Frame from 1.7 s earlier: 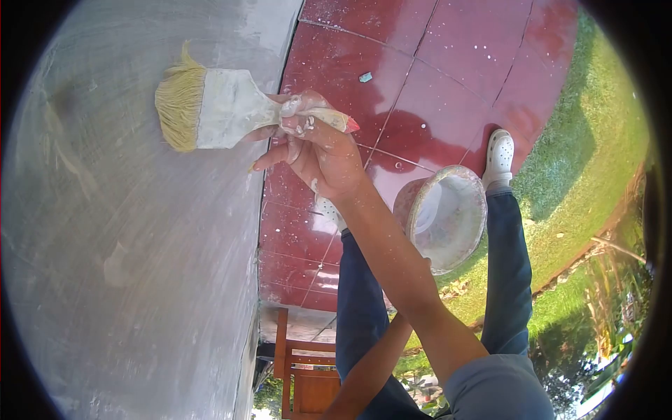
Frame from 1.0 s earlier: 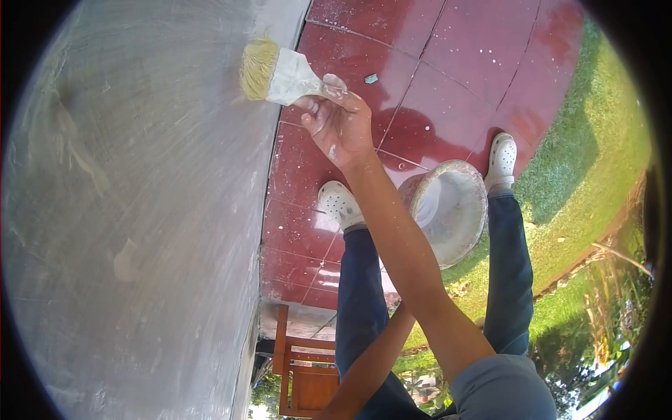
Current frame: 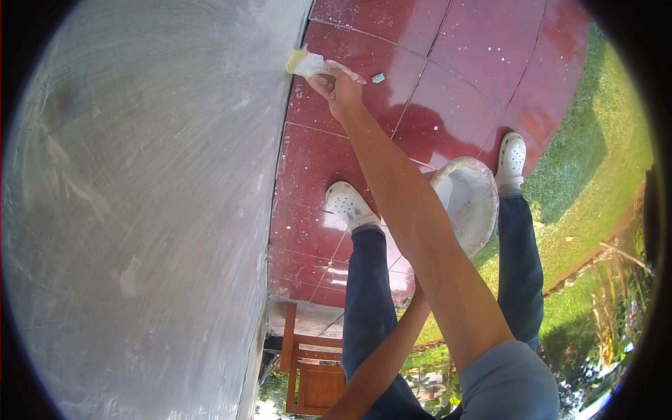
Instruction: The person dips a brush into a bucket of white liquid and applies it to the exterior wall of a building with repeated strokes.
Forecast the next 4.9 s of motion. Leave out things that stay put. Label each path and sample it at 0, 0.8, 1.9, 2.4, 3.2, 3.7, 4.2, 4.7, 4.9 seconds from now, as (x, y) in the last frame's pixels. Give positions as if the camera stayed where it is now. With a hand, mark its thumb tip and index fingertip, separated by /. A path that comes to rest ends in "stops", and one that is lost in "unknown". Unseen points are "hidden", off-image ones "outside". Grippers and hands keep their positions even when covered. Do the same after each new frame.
wide paint brush: (314, 65) (326, 47) outside (325, 12) (325, 35) (310, 53) (287, 100) (280, 115) (306, 97)
left hand: (441, 250)/(436, 245) (438, 249)/(431, 239) (443, 252)/(436, 239) (443, 252)/(428, 230) (445, 238)/(429, 223) (453, 241)/(441, 225) (447, 274)/(441, 262) (454, 271)/(450, 263) (444, 270)/(435, 261)
right hand: (326, 66)/(326, 61) (335, 48)/(334, 43) outside (332, 11)/(330, 9) (344, 38)/(341, 32) (320, 56)/(320, 50) (291, 110)/(290, 100) (303, 117)/(296, 106) (310, 105)/(310, 96)

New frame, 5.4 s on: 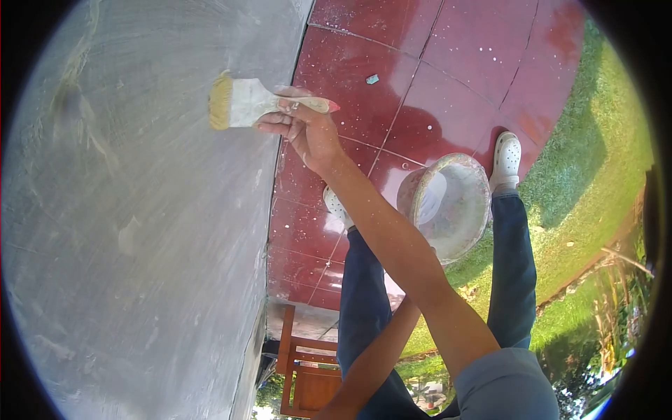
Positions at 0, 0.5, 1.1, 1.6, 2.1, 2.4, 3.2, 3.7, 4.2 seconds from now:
wide paint brush: (259, 103) (187, 131) (255, 93) (553, 400) hidden hidden hidden hidden hidden
paint-stained bucket: (446, 208) (446, 209) (455, 213) (491, 255) hidden hidden hidden hidden hidden
left hand: (432, 275)/(428, 251) (434, 249)/(419, 235) (437, 256)/(428, 248) (464, 293)/(451, 268) unknown
right hand: (284, 102)/(275, 91) (227, 110)/(225, 90) (251, 104)/(250, 91) (598, 364)/(590, 358) unknown

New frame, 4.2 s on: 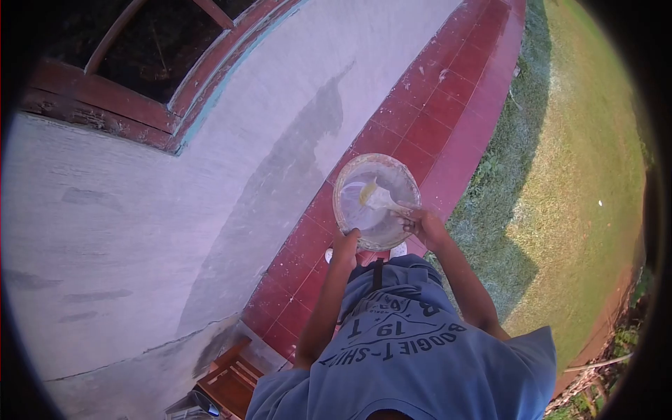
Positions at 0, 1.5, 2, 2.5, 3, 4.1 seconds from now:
wide paint brush: (384, 201) (351, 163) (339, 167) (326, 187) hidden (330, 183)
paint-stained bucket: (376, 202) (331, 212) (325, 212) stops
left hand: (358, 232)/(353, 220) (333, 220)/(329, 222) stops
right hand: (410, 212)/(398, 203) (345, 168)/(345, 165) (345, 166)/(343, 163) (328, 189)/(327, 189) (356, 151)/(356, 147) (333, 185)/(332, 186)

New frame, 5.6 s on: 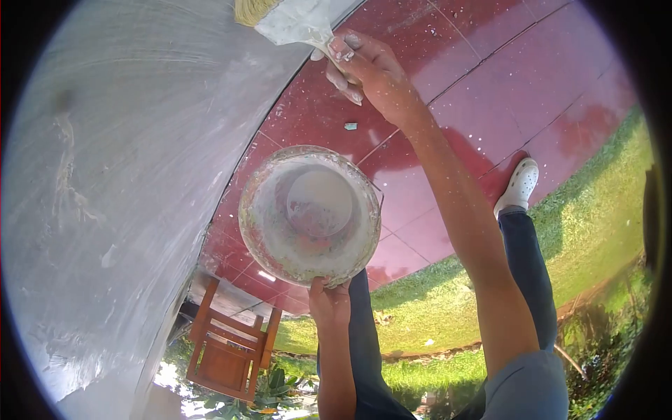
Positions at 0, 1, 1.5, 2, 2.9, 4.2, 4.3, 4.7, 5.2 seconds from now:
wide paint brush: (302, 25) (312, 30) (266, 16) (324, 40) outside (406, 198) (399, 194) (382, 189) (397, 193)
paint-stained bucket: (310, 216) (311, 215) (311, 213) (310, 215) (311, 215) (391, 202) (393, 200) (406, 189) (380, 194)
left hand: (327, 278)/(318, 256) (326, 276)/(318, 254) (325, 280)/(317, 256) (325, 280)/(315, 256) (324, 277)/(314, 254) (379, 263)/(361, 240) (381, 262)/(361, 238) (391, 257)/(369, 232) (378, 259)/(355, 236)
right hand: (331, 48)/(319, 59) (329, 43)/(322, 55) (307, 50)/(297, 85) (335, 48)/(337, 63) outside/(256, 60) (422, 210)/(431, 199) (413, 208)/(423, 202) (398, 208)/(405, 206) (428, 216)/(427, 205)

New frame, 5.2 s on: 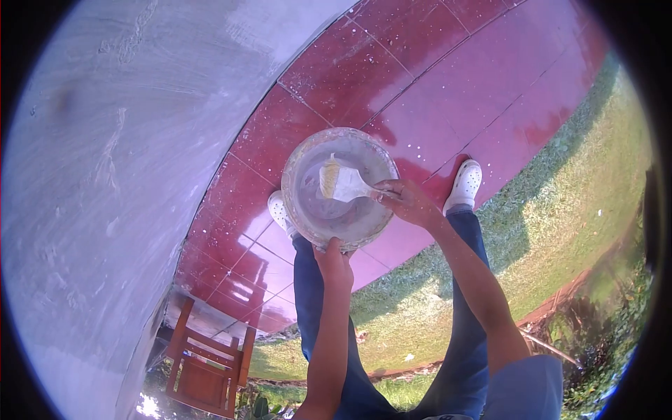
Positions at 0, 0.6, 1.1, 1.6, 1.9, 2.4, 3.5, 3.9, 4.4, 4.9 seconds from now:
wide paint brush: (351, 184) (264, 21) (290, 66) (243, 27) (297, 71) (233, 44) (295, 37) outside outside (312, 30)
paint-stained bucket: (339, 189) (318, 198) (311, 203) (311, 205) (309, 205) (311, 203) stops
left hand: (340, 240)/(321, 225) (327, 248)/(313, 232) (321, 252)/(305, 236) (320, 254)/(307, 238) (317, 254)/(302, 240) (318, 253)/(306, 238) (318, 252)/(301, 235) stops
right hand: (376, 198)/(376, 193) (309, 38)/(299, 44) (306, 75)/(305, 84) (263, 47)/(258, 59) (306, 77)/(308, 91) (245, 51)/(250, 75) (314, 50)/(319, 70) outside (306, 0)/(310, 38) (328, 39)/(329, 59)

